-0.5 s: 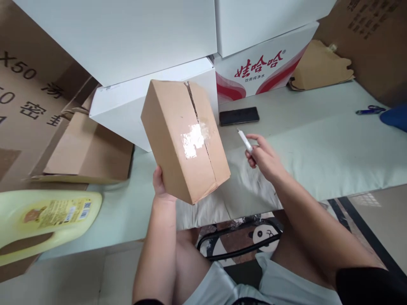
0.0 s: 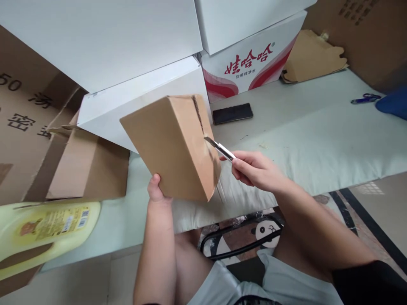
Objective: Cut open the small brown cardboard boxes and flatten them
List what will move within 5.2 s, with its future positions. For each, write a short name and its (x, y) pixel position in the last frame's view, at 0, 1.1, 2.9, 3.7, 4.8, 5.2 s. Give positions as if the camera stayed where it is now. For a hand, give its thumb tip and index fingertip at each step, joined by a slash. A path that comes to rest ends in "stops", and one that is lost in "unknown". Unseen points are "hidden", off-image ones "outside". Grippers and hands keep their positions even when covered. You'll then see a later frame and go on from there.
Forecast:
small brown cardboard box: (175, 146) (166, 149) hidden (163, 139) (162, 136) (165, 137)
white utility knife: (224, 151) (222, 159) (241, 153) (236, 150) stops
left hand: (153, 173)/(161, 158) (142, 180)/(152, 161) unknown
right hand: (228, 160)/(223, 170) (226, 171)/(234, 183) (235, 160)/(224, 138) (242, 152)/(241, 153) (242, 162)/(240, 159) (243, 161)/(241, 156)

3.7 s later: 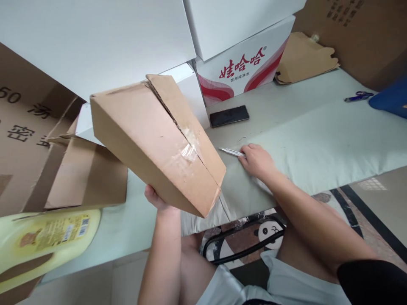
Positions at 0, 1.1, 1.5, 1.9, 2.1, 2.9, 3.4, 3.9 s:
small brown cardboard box: (160, 144) (159, 141) (163, 142) (171, 144) (168, 143) (181, 145) (194, 138) (201, 152)
white utility knife: (234, 152) (229, 155) (230, 154) (232, 149) (232, 149) (247, 138) (245, 142) (235, 143)
left hand: (142, 186)/(156, 169) (145, 184)/(159, 167) (146, 182)/(158, 163) (156, 177)/(164, 159) (153, 178)/(161, 160) (168, 172)/(171, 159) (165, 167)/(172, 153) unknown
right hand: (240, 154)/(239, 155) (238, 164)/(237, 162) (240, 163)/(237, 159) (240, 160)/(238, 155) (239, 161)/(237, 153) (239, 153)/(242, 154) (228, 162)/(230, 147) (230, 156)/(237, 157)

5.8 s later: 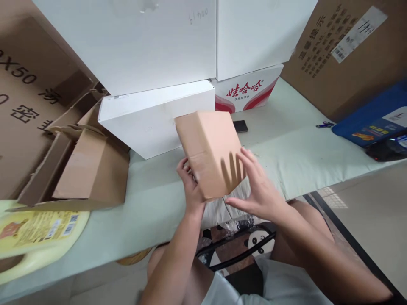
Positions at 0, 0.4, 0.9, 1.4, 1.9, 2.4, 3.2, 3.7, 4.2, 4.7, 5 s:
small brown cardboard box: (211, 154) (210, 148) (212, 144) (211, 144) (225, 142) (223, 142) (222, 143) stops
left hand: (199, 164)/(194, 157) (200, 172)/(185, 158) (202, 171)/(185, 158) (203, 173)/(185, 159) (208, 175)/(188, 160) (209, 173)/(194, 161) (208, 173)/(194, 158) (207, 173)/(201, 164) stops
right hand: (224, 195)/(233, 154) (232, 177)/(235, 153) (244, 175)/(236, 165) (230, 184)/(232, 156) (258, 162)/(254, 173) (253, 163)/(249, 168) (247, 169)/(244, 161) (245, 173)/(243, 158) stops

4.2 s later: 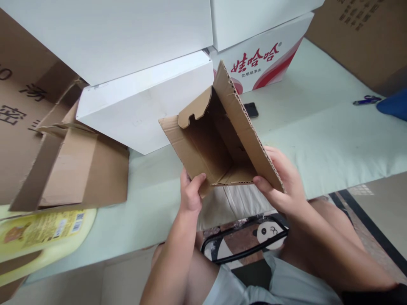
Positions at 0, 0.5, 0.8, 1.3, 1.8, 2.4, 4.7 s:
small brown cardboard box: (218, 136) (218, 135) (218, 136) (219, 136) (208, 138) (209, 137) (227, 158)
left hand: (205, 173)/(199, 161) (205, 173)/(198, 161) (204, 173)/(199, 161) (204, 172)/(198, 163) (193, 170)/(186, 157) (170, 164)/(177, 157) unknown
right hand: (250, 177)/(249, 158) (250, 177)/(249, 158) (250, 178)/(248, 158) (250, 179)/(248, 158) (251, 186)/(251, 152) (264, 157)/(246, 145) (296, 200)/(288, 139)

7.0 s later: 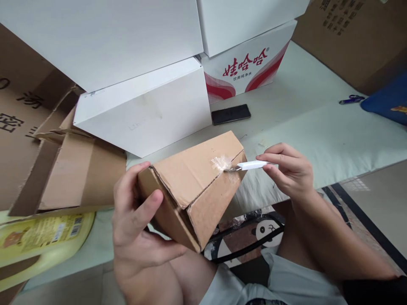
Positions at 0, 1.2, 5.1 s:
small brown cardboard box: (191, 188) (200, 184) (211, 166)
left hand: (192, 227)/(161, 194) (205, 222)/(196, 186) (173, 173)/(174, 167)
right hand: (260, 164)/(252, 161) (260, 157)/(253, 157) (246, 148)/(247, 140)

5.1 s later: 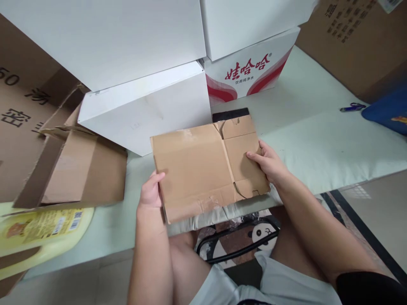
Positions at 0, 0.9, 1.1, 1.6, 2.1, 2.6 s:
small brown cardboard box: (209, 168) (208, 134) (205, 138) stops
left hand: (171, 173)/(173, 167) (170, 164)/(166, 162) (162, 160)/(158, 161) (154, 160)/(153, 164) stops
right hand: (244, 152)/(246, 143) (250, 158)/(243, 157) (249, 161)/(242, 164) (246, 165)/(237, 166) stops

